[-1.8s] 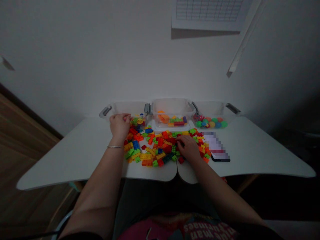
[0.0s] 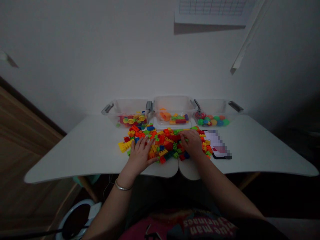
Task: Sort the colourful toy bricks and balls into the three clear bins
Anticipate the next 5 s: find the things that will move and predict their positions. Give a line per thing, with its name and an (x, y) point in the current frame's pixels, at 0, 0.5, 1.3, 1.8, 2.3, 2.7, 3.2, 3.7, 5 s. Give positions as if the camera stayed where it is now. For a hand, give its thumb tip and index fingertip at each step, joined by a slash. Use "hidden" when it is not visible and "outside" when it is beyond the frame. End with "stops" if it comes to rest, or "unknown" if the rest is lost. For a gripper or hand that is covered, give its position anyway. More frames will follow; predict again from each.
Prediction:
left hand: (155, 156)/(152, 139) (154, 153)/(149, 137) (155, 155)/(145, 139) (155, 154)/(147, 139) (156, 153)/(150, 140) (158, 154)/(150, 140) (157, 153)/(153, 140) (167, 147)/(168, 143) (134, 112)/(138, 113)
right hand: (180, 135)/(177, 136) (162, 156)/(158, 148) (160, 152)/(157, 143) (158, 148)/(155, 145) (161, 145)/(159, 144) (164, 149)/(163, 150) (168, 148)/(166, 150) (171, 147)/(168, 147) (169, 148)/(165, 144)

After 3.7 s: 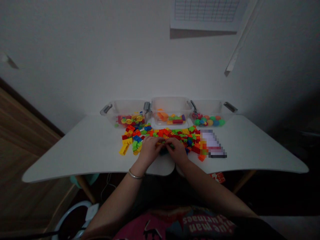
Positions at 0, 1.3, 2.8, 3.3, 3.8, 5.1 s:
left hand: (162, 144)/(164, 141) (132, 111)/(135, 112) (145, 141)/(148, 140) (147, 139)/(148, 140) (146, 139)/(145, 138) (130, 113)/(134, 113)

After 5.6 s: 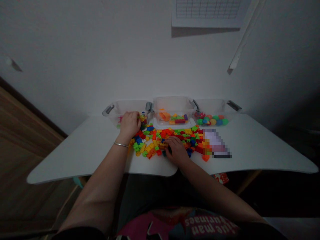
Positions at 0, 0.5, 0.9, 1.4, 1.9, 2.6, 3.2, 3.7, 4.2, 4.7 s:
left hand: (139, 120)/(139, 116) (138, 124)/(139, 118) (137, 151)/(141, 142) (139, 148)/(144, 141) (136, 154)/(136, 151) (134, 148)/(136, 149) (136, 120)/(138, 117) (139, 116)/(140, 110) (137, 121)/(137, 112) (135, 136)/(126, 132)

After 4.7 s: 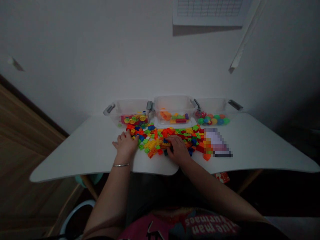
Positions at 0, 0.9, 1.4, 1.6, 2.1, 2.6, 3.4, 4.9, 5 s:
blue brick: (151, 127) (151, 127) (153, 125) (152, 125) (163, 130) (160, 130) (183, 103) (180, 113) (180, 113)
left hand: (137, 135)/(128, 131) (152, 129)/(149, 121) (151, 128)/(152, 123) (150, 128)/(151, 125) (157, 133)/(161, 132) (154, 133)/(157, 125) (154, 131)/(155, 128) stops
right hand: (169, 147)/(165, 140) (171, 144)/(168, 138) (170, 142)/(165, 137) (169, 141)/(164, 137) (169, 142)/(165, 136) (164, 132)/(162, 128) (188, 106)/(184, 102) (182, 134)/(177, 130) (181, 135)/(177, 132)

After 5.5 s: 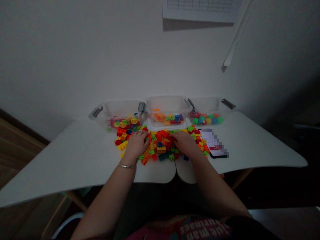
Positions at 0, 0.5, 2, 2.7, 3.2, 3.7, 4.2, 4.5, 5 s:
long red brick: (173, 138) (186, 117) hidden (180, 118) stops
dark red brick: hidden (170, 144) (170, 144) (170, 144) (170, 143) (184, 120) (180, 110) (179, 117) (178, 117)
right hand: (174, 140)/(169, 137) (184, 118)/(183, 115) (174, 115)/(172, 107) (172, 147)/(169, 144) (172, 145)/(167, 142) (183, 121)/(180, 118) (180, 111)/(178, 105) (176, 117)/(174, 110) (175, 119)/(174, 110)

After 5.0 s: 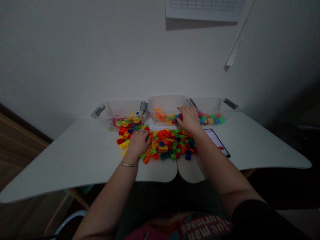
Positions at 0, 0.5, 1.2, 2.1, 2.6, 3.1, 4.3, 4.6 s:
orange brick: (162, 135) (162, 135) (161, 134) (164, 135) (167, 121) (170, 107) (172, 116) (172, 116)
right hand: (178, 118)/(177, 109) (182, 115)/(177, 108) (163, 138)/(157, 135) (163, 136)/(160, 133) (166, 125)/(165, 118) (168, 107)/(166, 107) (167, 132)/(168, 131) (166, 136)/(170, 134)

